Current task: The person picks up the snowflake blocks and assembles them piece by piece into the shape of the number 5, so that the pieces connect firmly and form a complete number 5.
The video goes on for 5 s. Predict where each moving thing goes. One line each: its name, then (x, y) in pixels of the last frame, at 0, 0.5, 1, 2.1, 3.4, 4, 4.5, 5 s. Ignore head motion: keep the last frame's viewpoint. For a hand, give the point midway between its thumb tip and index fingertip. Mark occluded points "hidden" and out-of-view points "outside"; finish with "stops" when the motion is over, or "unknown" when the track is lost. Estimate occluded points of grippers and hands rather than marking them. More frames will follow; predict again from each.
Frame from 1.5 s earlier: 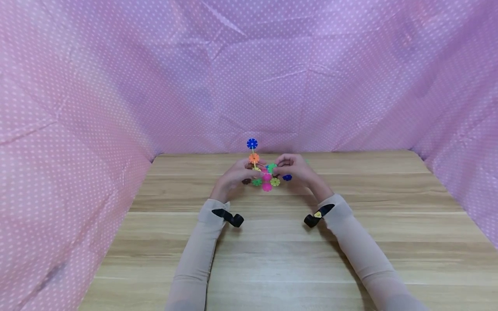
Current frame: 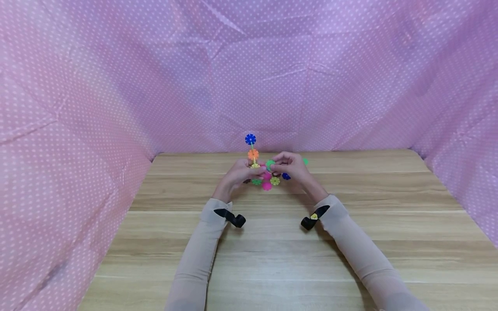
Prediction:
right hand: (270, 164) (271, 166) (271, 165) (268, 162) (287, 174) (286, 178) stops

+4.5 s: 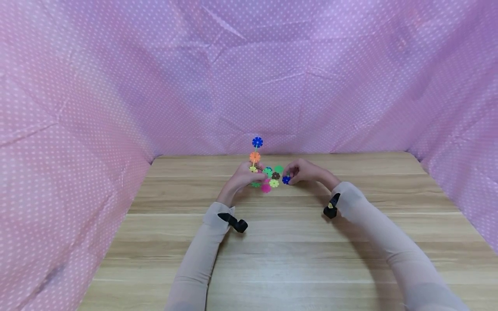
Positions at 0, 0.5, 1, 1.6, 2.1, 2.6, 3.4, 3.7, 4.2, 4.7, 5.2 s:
dark blue snowflake block: (286, 180) (288, 180) (287, 176) (278, 168) (277, 166) (276, 165) (274, 166) (275, 166) (274, 167) stops
right hand: (285, 181) (288, 181) (286, 177) (278, 167) (277, 166) (276, 165) (275, 166) (275, 166) (276, 168) (286, 169) (285, 174)

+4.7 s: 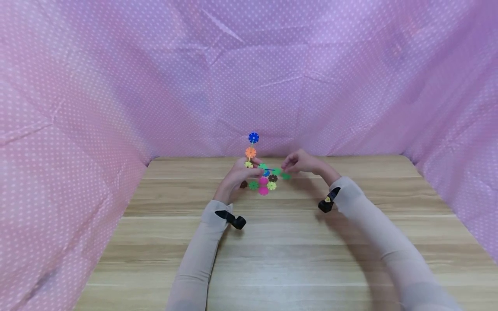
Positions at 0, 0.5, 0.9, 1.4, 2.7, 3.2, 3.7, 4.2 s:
green snowflake block: (286, 176) (283, 175) (283, 177) (286, 176) (281, 165) (278, 164) (276, 165) (274, 162)
right hand: (283, 171) (283, 176) (283, 178) (285, 177) (280, 163) (279, 164) (277, 165) (274, 164)

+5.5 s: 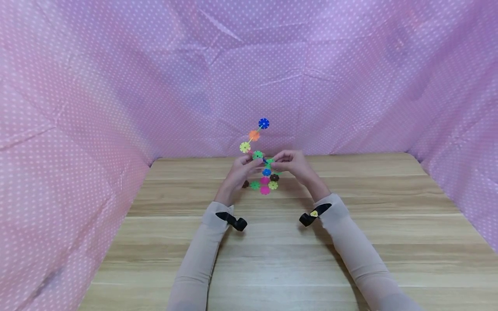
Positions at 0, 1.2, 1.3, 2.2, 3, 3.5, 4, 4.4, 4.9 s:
yellow snowflake block: (273, 185) (273, 185) (273, 185) (275, 186) (281, 178) (275, 168) stops
left hand: (261, 159) (259, 167) (259, 167) (259, 169) (261, 171) (262, 172) stops
right hand: (270, 164) (273, 179) (272, 182) (274, 188) (281, 179) (274, 167) stops

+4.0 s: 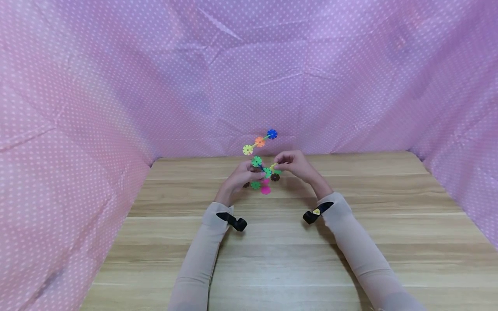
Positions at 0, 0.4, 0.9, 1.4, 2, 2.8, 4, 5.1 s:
brown snowflake block: (275, 177) (275, 177) (275, 177) (275, 177) (275, 177) (275, 177) (276, 177) (277, 161)
right hand: (273, 166) (272, 167) (272, 167) (270, 169) (269, 168) (274, 175) (274, 179) (277, 160)

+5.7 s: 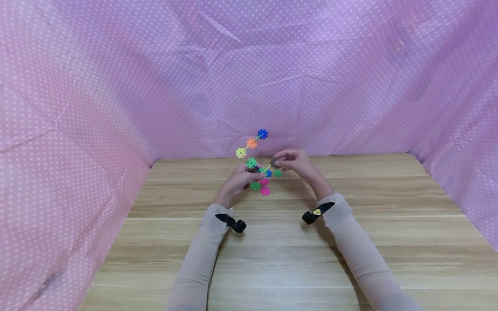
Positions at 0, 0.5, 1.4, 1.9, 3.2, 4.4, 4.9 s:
green snowflake block: (251, 163) (253, 162) (252, 162) (251, 162) (249, 166) (241, 161) (241, 162)
brown snowflake block: (274, 162) (275, 164) (273, 163) (272, 163) (269, 167) (263, 163) (263, 163)
left hand: (263, 173) (264, 171) (264, 170) (263, 170) (268, 171) (258, 164) (257, 164)
right hand: (274, 161) (275, 162) (274, 162) (272, 162) (269, 166) (266, 186) (262, 192)

